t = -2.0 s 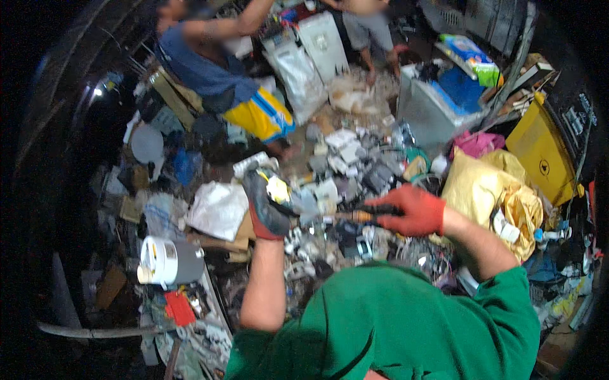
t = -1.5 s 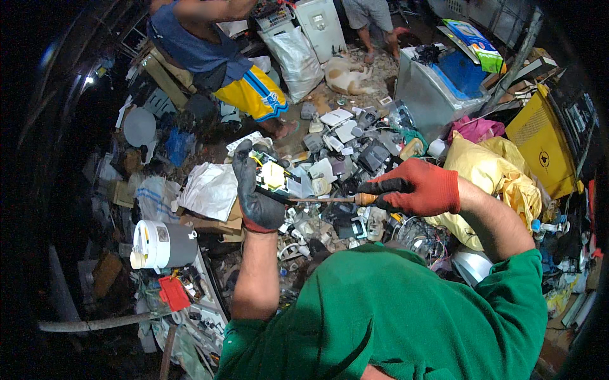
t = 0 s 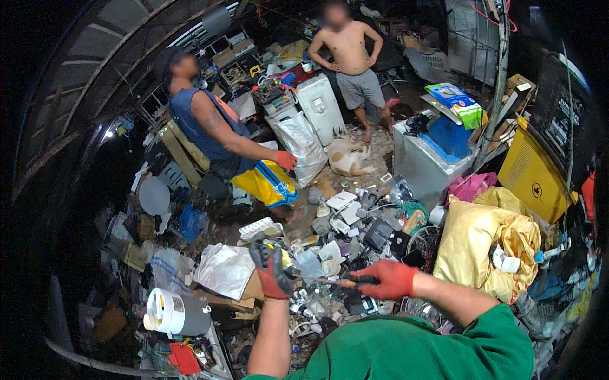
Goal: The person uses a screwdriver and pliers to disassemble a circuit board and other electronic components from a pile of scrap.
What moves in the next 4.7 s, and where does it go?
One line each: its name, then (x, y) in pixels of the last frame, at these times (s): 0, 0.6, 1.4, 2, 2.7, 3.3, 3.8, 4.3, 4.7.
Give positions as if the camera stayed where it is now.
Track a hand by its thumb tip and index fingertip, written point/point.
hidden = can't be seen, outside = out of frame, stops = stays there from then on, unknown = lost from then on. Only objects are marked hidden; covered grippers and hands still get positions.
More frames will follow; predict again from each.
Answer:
wooden-handled screwdriver: (335, 282) (322, 276) (335, 283) (350, 274) (328, 257) (332, 265) (347, 278) (352, 282) (376, 264)
green circuit board: (282, 256) (264, 246) (267, 266) (269, 268) (300, 284) (298, 284) (290, 293) (296, 296) (314, 296)
black plastic adapter casing: (277, 262) (267, 254) (265, 275) (267, 279) (295, 292) (291, 292) (284, 300) (286, 293) (308, 302)
left hand: (280, 247)/(267, 235) (230, 241)/(249, 229) (242, 250)/(259, 245) (235, 256)/(258, 239) (259, 268)/(296, 252) (259, 284)/(290, 260) (260, 288)/(289, 267) (283, 297)/(281, 282) (319, 310)/(309, 292)
right hand: (362, 294)/(352, 277) (347, 300)/(340, 282) (366, 294)/(353, 274) (372, 290)/(360, 267) (333, 292)/(326, 276) (348, 293)/(341, 273) (383, 296)/(375, 275) (389, 296)/(378, 277) (364, 310)/(359, 285)

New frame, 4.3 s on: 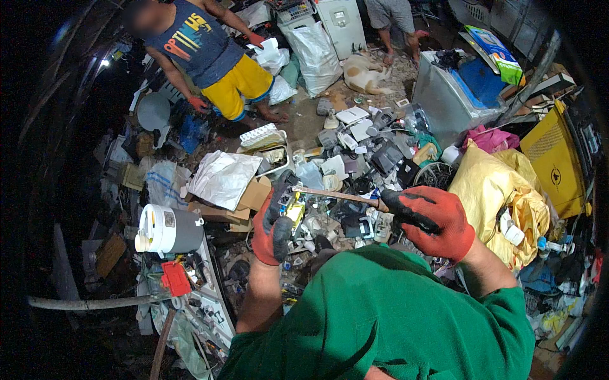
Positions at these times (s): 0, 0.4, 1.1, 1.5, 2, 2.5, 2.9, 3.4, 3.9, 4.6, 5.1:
wooden-handled screwdriver: (366, 200) (395, 185) (312, 212) (324, 201) (322, 202) (325, 202) (334, 194) (328, 192) (347, 177) (351, 189) (356, 189)
green circuit board: (294, 209) (315, 212) (324, 233) (324, 216) (324, 221) (327, 225) (329, 230) (325, 226) (350, 217) (358, 216) (359, 219)
black plastic adapter casing: (284, 204) (307, 218) (317, 235) (318, 220) (317, 222) (319, 226) (304, 231) (296, 228) (279, 237) (283, 302) hidden
left hand: (279, 209)/(279, 191) (318, 229)/(310, 206) (323, 226)/(323, 209) (336, 235)/(324, 211) (336, 245)/(317, 214) (335, 249)/(317, 213) (313, 253)/(317, 214) (300, 248)/(309, 211) (277, 241)/(289, 228) (289, 304)/(287, 301) (252, 297)/(258, 293)
right hand: (407, 228)/(400, 200) (372, 238)/(370, 206) (332, 249)/(325, 210) (338, 231)/(332, 208) (334, 235)/(333, 214) (335, 236)/(331, 215) (338, 229)/(337, 209) (331, 228)/(324, 206) (360, 213)/(341, 211) (367, 208)/(358, 214) (368, 213)/(360, 217)

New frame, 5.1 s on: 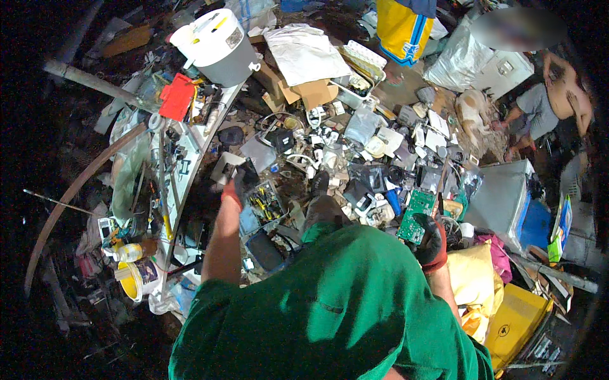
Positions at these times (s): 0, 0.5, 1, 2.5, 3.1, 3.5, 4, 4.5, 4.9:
wooden-handled screwdriver: (440, 195) (431, 192) (403, 174) hidden (325, 182) (302, 139) (269, 139) (311, 145) (409, 192)
green circuit board: (417, 216) (408, 210) (375, 185) (415, 195) (453, 171) (443, 130) hidden hidden hidden
left hand: (235, 174)/(242, 175) (308, 184)/(310, 164) (377, 206)/(379, 178) (407, 191)/(415, 190) (328, 146)/(337, 139) (303, 112)/(307, 106) (274, 100)/(286, 98) (314, 106)/(322, 106) (413, 174)/(421, 164)
right hand: (430, 220)/(417, 214) (417, 212)/(416, 198) (398, 212)/(396, 188) (407, 226)/(435, 200) (446, 182)/(441, 179) (448, 137)/(441, 129) (459, 92)/(458, 89) (377, 277)/(378, 278) (415, 221)/(420, 198)

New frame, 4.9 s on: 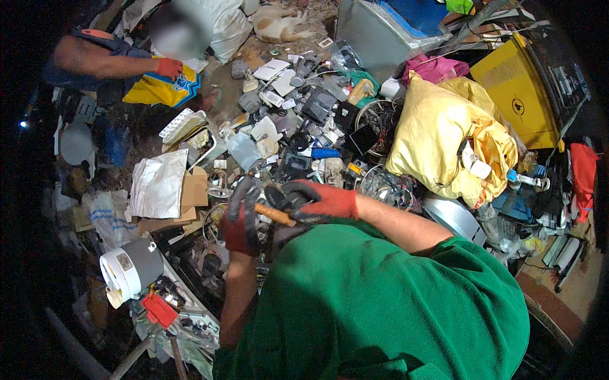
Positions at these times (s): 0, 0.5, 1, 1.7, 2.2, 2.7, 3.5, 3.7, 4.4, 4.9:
wooden-handled screwdriver: (269, 212) (286, 208) (245, 248) hidden hidden hidden hidden hidden (286, 282) (286, 277)
left hand: (251, 203)/(248, 185) (277, 231)/(266, 210) (221, 253)/(210, 247) (209, 320)/(205, 325) (205, 321)/(198, 322) (208, 324)/(202, 323) (273, 297)/(265, 296) (285, 290)/(279, 290) (296, 274)/(293, 277) (312, 261)/(316, 262)
right hand: (303, 214)/(289, 188) (304, 221)/(291, 201) (312, 169)/(306, 165) (370, 176)/(369, 173) (363, 188)/(364, 182) (363, 199)/(366, 193) (366, 189)/(365, 187) (326, 183)/(329, 178) (315, 206)/(314, 202) (327, 196)/(329, 190)

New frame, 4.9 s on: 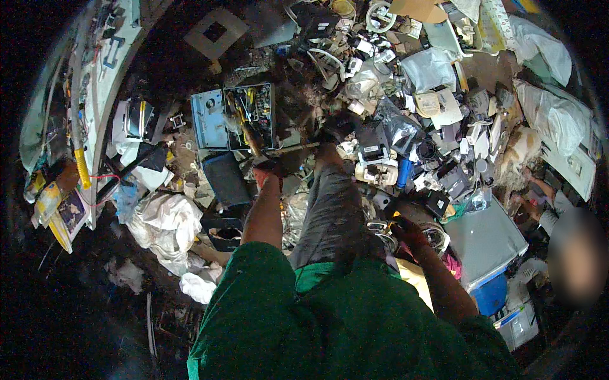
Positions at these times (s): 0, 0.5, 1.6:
flat grey scrap plate: (293, 161) (272, 184) (293, 156)
left hand: (272, 158)/(269, 159) (253, 176)/(261, 169) (218, 185)/(218, 178)
right hand: (393, 227)/(395, 220) (377, 202)/(374, 195) (324, 183)/(324, 166)

